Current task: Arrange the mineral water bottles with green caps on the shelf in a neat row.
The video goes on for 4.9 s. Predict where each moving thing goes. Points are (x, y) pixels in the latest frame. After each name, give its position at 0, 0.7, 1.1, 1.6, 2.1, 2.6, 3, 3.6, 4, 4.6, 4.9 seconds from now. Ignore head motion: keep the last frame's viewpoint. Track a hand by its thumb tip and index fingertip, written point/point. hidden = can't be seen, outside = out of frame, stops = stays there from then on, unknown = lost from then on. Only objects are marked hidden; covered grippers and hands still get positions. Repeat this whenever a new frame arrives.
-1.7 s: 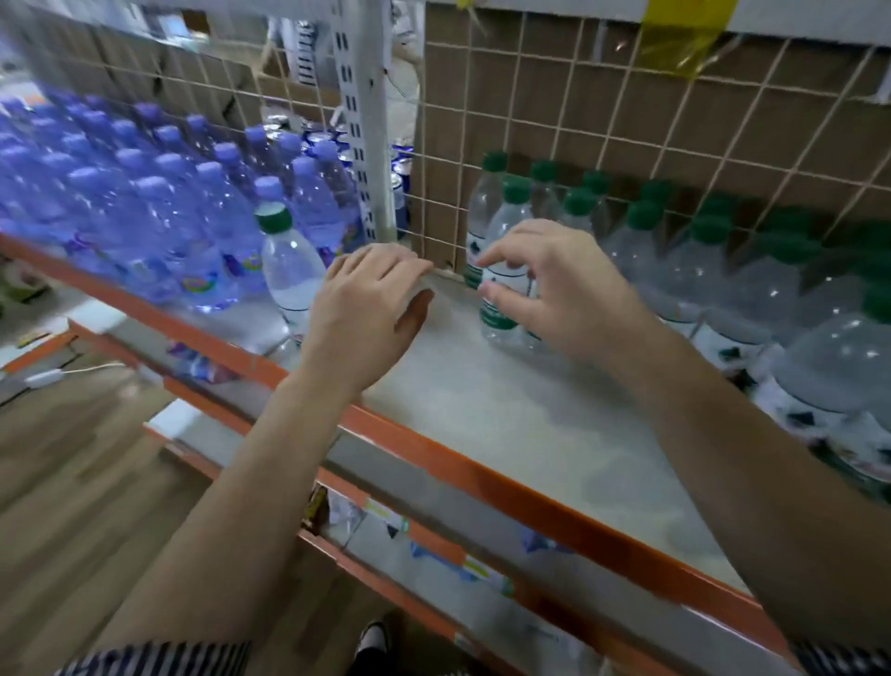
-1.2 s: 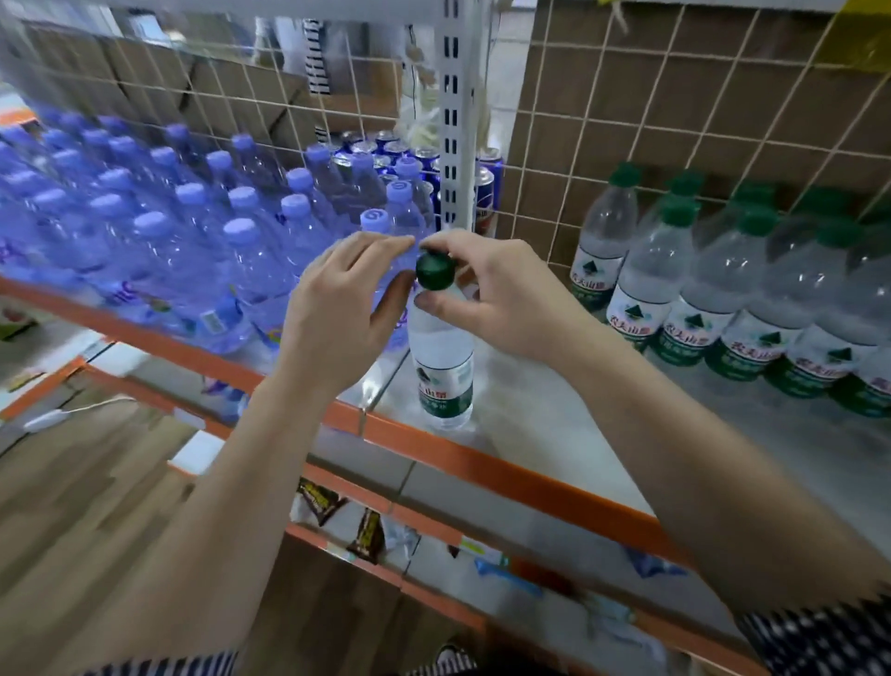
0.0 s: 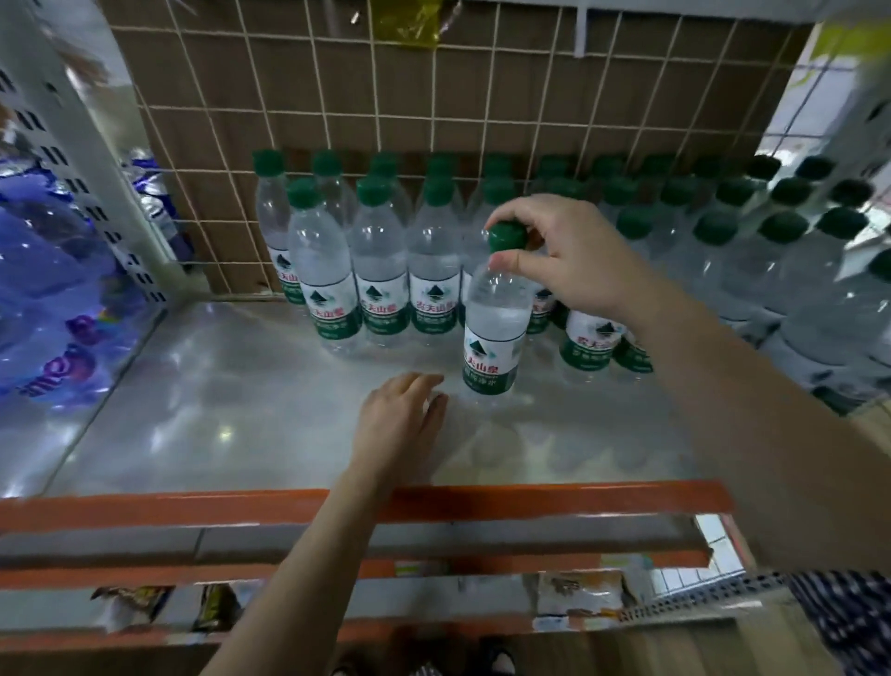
green-capped water bottle: (497, 314) (548, 297) (550, 300) stops
green-capped water bottle: (278, 230) (278, 230) (278, 230) (278, 230) (275, 234) (296, 239) (290, 261) (598, 342) (698, 343) (712, 335) (693, 365)
left hand: (441, 395)/(440, 377) (444, 398)/(442, 389) (444, 400)/(442, 392) (403, 389)/(399, 369) (241, 386)/(244, 371) (243, 400)/(249, 389) (269, 398)/(272, 386) (520, 431)/(513, 415) (580, 427)/(565, 419) (579, 436)/(562, 433) (563, 435)/(549, 422)
right hand: (487, 260)/(485, 230) (547, 245)/(531, 205) (553, 240)/(535, 205) (489, 206)/(475, 186) (228, 171)/(239, 166) (229, 191)/(240, 166) (217, 201)/(229, 164) (609, 295)/(607, 242) (760, 302)/(757, 253) (795, 291)/(795, 239) (782, 289)/(772, 259)

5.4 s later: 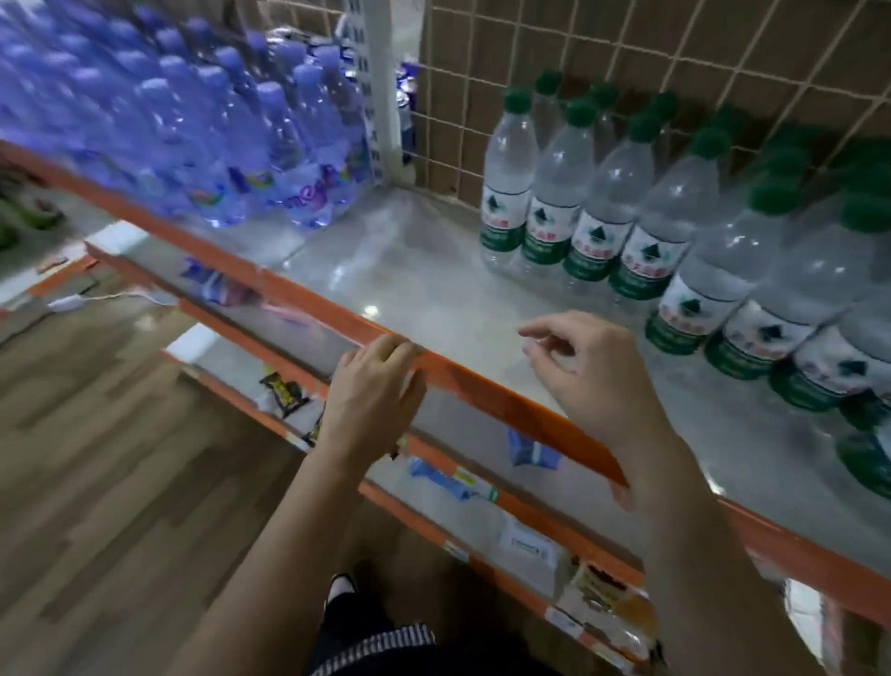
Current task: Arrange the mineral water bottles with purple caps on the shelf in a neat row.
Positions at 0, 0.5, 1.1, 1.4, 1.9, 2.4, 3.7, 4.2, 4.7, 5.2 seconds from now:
purple-capped water bottle: hidden hidden hidden hidden (166, 67) (186, 69) (134, 60) (176, 58) (181, 65) (194, 70)
purple-capped water bottle: hidden hidden hidden hidden (166, 30) (188, 54) (125, 30) (137, 35) (140, 40) (145, 42)
left hand: (416, 375)/(417, 354) (165, 270)/(170, 248) (166, 39)/(181, 28) outside (184, 15)/(204, 11) (214, 45)/(226, 36) (147, 17)/(168, 5) (154, 30)/(170, 17) (156, 32)/(173, 20) (163, 34)/(176, 22)
right hand: (531, 345)/(520, 334) (218, 263)/(210, 249) (212, 27)/(211, 23) outside (166, 19)/(181, 16) (191, 53)/(213, 46) (120, 40)/(148, 35) (168, 34)/(179, 24) (170, 33)/(179, 18) (176, 40)/(192, 25)

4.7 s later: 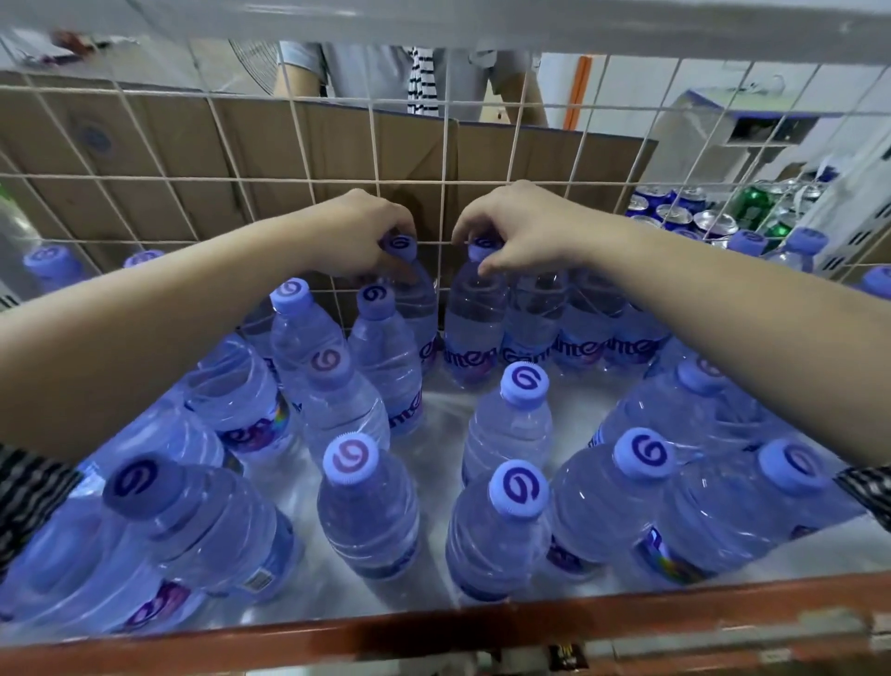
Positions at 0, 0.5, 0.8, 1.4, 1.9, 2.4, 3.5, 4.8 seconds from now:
purple-capped water bottle: (476, 314) (475, 310) (547, 280) stops
purple-capped water bottle: (414, 304) (420, 303) (421, 302) (690, 327) stops
purple-capped water bottle: (661, 415) (661, 415) (661, 415) (661, 415) (652, 329) (706, 330) (615, 335) (640, 345)
purple-capped water bottle: hidden hidden hidden (858, 379) outside (888, 335) (776, 355) (746, 343)
left hand: (421, 278)/(413, 244) (434, 275)/(416, 246) (435, 273)/(422, 236) (750, 282)/(747, 255) (759, 319)/(748, 276) (814, 314)/(793, 276) (713, 307)/(683, 283) (721, 309)/(660, 277)
right hand: (473, 273)/(454, 241) (468, 278)/(472, 245) (476, 277)/(469, 230) (797, 258)/(781, 241) (857, 292)/(852, 259) (849, 298)/(840, 274) (751, 306)/(734, 291) (736, 295)/(712, 273)

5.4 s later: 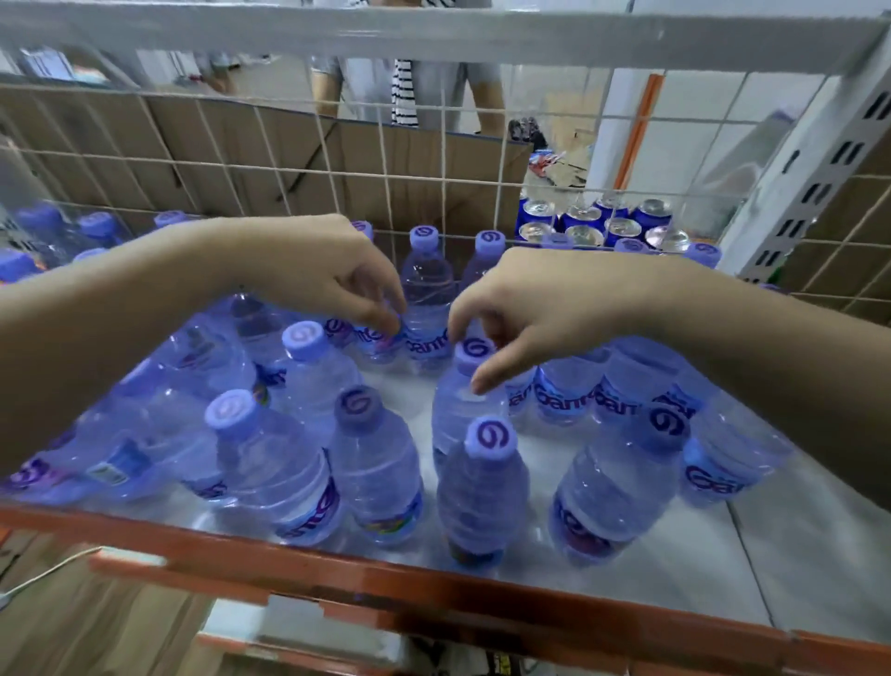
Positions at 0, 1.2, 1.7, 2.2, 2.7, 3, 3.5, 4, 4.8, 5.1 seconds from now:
purple-capped water bottle: (468, 401) (447, 339) (444, 338) (444, 327) stops
purple-capped water bottle: (620, 485) (620, 485) (620, 485) (620, 485) (621, 490) (618, 489) (658, 418) (661, 417) (667, 420) (673, 418)
purple-capped water bottle: (482, 491) (482, 491) (482, 491) (482, 491) (482, 491) (481, 503) (576, 439) (584, 410) (593, 417) (594, 413)
left hand: (411, 334)/(411, 321) (383, 296)/(396, 267) (395, 294)/(385, 270) (491, 292)/(492, 283) (618, 463)/(603, 436) (521, 474)/(505, 423) (640, 395)/(551, 354) (617, 362)/(597, 329) (633, 372)/(590, 337) (637, 365)/(570, 332)
right hand: (460, 385)/(453, 345) (423, 295)/(447, 276) (434, 299)/(437, 271) (513, 299)/(501, 283) (632, 462)/(626, 407) (619, 448)/(636, 403) (693, 377)/(667, 343) (667, 365)/(698, 337) (674, 370)/(696, 346) (677, 371)/(690, 345)

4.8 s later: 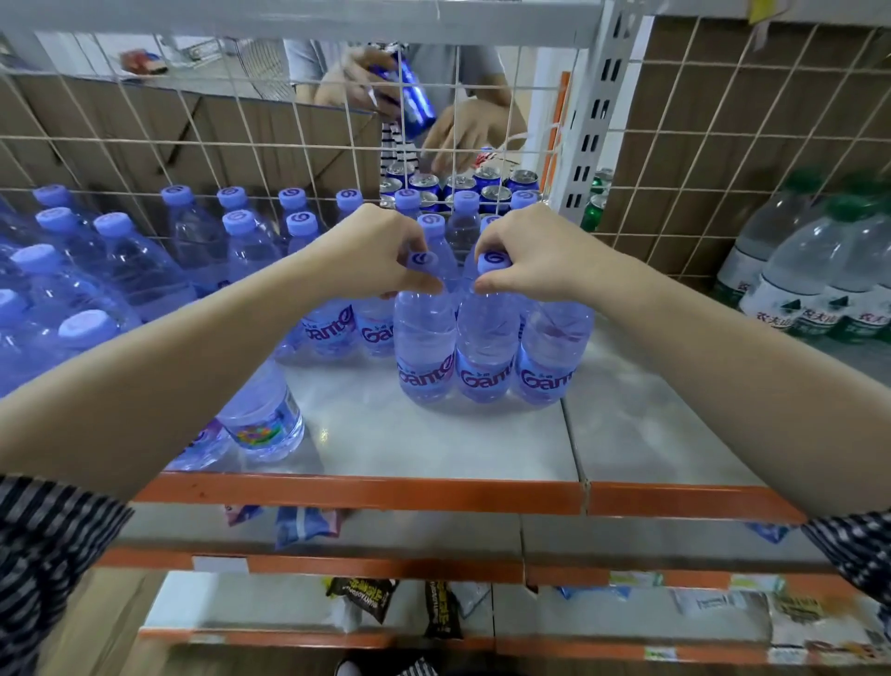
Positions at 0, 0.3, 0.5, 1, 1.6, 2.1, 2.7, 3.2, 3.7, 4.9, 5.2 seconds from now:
purple-capped water bottle: (425, 330) (428, 328) (426, 329) (401, 327) stops
purple-capped water bottle: (260, 408) (260, 408) (260, 408) (260, 408) (279, 368) (295, 358) (316, 335) (356, 326) (363, 330) (287, 336) (287, 336)
purple-capped water bottle: (199, 446) (199, 446) (199, 446) (199, 446) (231, 370) (254, 378) (310, 337) (318, 331) (319, 332) (339, 328) (339, 330)
left hand: (443, 286)/(415, 264) (450, 282)/(403, 263) (441, 285)/(410, 259) (215, 315)/(209, 285) (183, 413)/(80, 341) (222, 434)/(172, 389) (295, 391)/(255, 342) (308, 384)/(270, 343) (301, 394)/(278, 346) (335, 382)/(296, 349) (331, 387)/(300, 350)
right hand: (475, 282)/(497, 265) (478, 283)/(494, 265) (479, 280)/(479, 256) (289, 394)/(291, 353) (242, 440)/(296, 383) (249, 421)/(310, 372) (283, 300)/(308, 251) (336, 281)/(333, 250) (346, 282)/(337, 247) (356, 451)/(355, 446) (349, 445)/(342, 435)

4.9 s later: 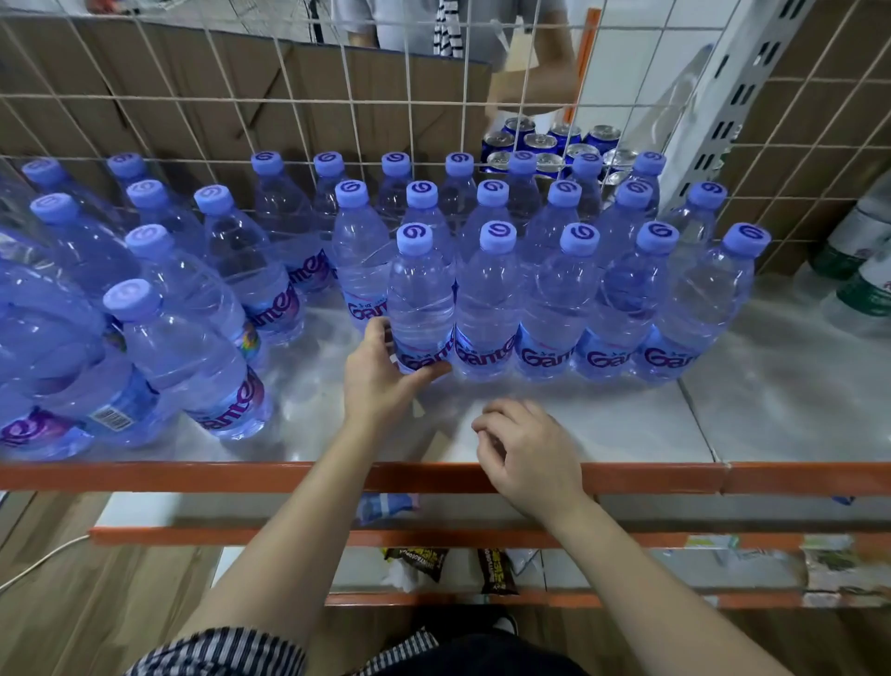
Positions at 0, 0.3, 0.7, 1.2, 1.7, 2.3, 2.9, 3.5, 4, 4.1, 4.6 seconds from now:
purple-capped water bottle: (248, 265) (248, 265) (248, 265) (248, 265) (243, 233) (296, 258) (305, 260) stops
purple-capped water bottle: (170, 220) (170, 220) (170, 220) (170, 220) (160, 251) (197, 227) (196, 225) (180, 229) (179, 228) (179, 228) (179, 239)
purple-capped water bottle: (288, 223) (288, 223) (288, 223) (288, 223) (288, 223) (288, 223) (288, 223) (271, 220) (266, 219) (263, 214) (243, 211)
left hand: (454, 365)/(405, 329) (446, 369)/(406, 330) (292, 316)/(284, 277) (37, 160)/(63, 142) (162, 219)/(187, 186) (208, 213)/(219, 188) (204, 212)/(215, 187) (184, 212)/(200, 184) (177, 211)/(193, 183) (180, 210)/(196, 181) (66, 154)/(83, 143)
right hand: (485, 436)/(480, 430) (478, 430)/(467, 419) (345, 344)/(329, 326) (109, 173)/(120, 166) (197, 221)/(223, 203) (265, 220)/(287, 201) (267, 217)/(310, 199) (246, 186)/(273, 154) (252, 184)/(269, 171) (251, 183)/(265, 169) (93, 165)/(142, 168)

